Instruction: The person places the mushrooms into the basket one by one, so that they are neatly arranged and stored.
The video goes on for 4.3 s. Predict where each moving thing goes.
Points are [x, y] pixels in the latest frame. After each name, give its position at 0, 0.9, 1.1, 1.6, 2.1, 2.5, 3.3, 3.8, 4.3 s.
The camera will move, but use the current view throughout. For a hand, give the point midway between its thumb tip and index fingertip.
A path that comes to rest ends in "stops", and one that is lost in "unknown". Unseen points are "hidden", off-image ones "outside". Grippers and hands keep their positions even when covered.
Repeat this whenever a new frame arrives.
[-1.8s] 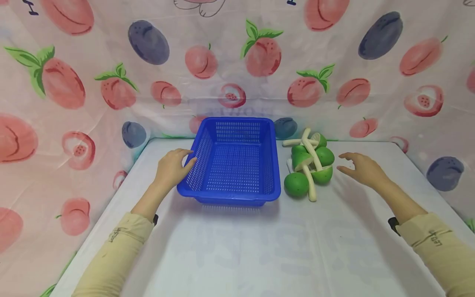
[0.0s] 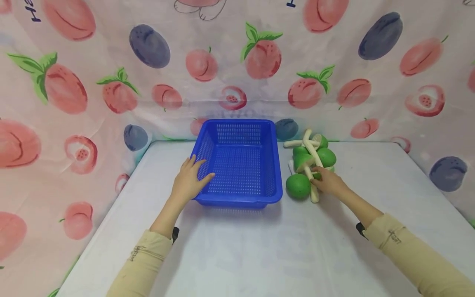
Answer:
green-capped toy mushroom with white stem: [307, 171] [308, 171] [308, 169] [311, 158] [305, 143] [295, 128] [255, 112] [234, 115] [230, 126]
right hand: [312, 175] [312, 174] [312, 171] [315, 159] [307, 146] [298, 133] [261, 117] [241, 120] [237, 129]

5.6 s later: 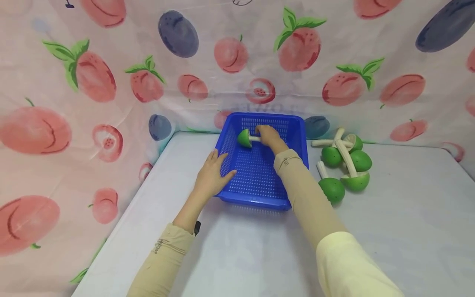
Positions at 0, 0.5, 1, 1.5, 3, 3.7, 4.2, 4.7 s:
right hand: [260, 136] [259, 121] [273, 105] [296, 108] [366, 168] [366, 173] [361, 175] [361, 174]

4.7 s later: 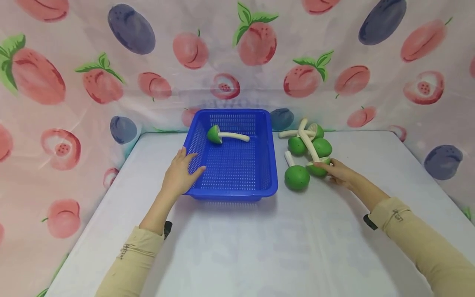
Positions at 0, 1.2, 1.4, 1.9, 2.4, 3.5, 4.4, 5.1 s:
green-capped toy mushroom with white stem: [316, 159] [325, 151] [324, 150] [310, 137] [292, 126] [253, 116] [243, 126] [241, 135]
right hand: [322, 161] [332, 156] [331, 152] [320, 140] [304, 126] [262, 115] [250, 126] [247, 136]

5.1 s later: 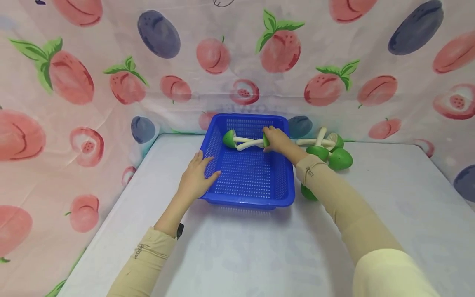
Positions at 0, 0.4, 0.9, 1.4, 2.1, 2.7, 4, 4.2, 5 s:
right hand: [264, 141] [265, 139] [265, 139] [264, 142] [264, 141] [261, 137] [288, 135] [295, 142] [311, 164]

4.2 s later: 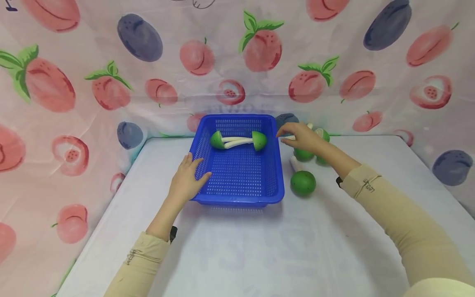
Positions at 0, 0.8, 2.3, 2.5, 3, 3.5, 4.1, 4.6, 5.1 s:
green-capped toy mushroom with white stem: [301, 179] [301, 179] [304, 177] [305, 178] [303, 185] [306, 187] [313, 183] [321, 168] [319, 143]
right hand: [281, 139] [298, 160] [294, 169] [297, 169] [298, 170] [299, 172] [305, 166] [302, 157] [295, 146]

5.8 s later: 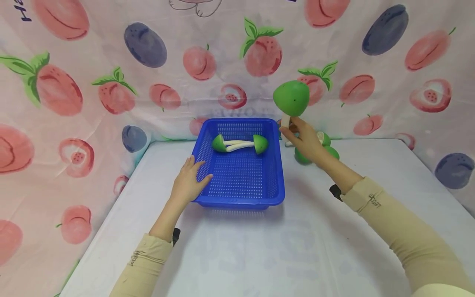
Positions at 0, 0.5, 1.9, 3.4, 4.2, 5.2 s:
green-capped toy mushroom with white stem: [289, 106] [257, 98] [220, 124] [226, 154] stops
right hand: [281, 127] [255, 116] [224, 131] [237, 157] [238, 159] [225, 135]

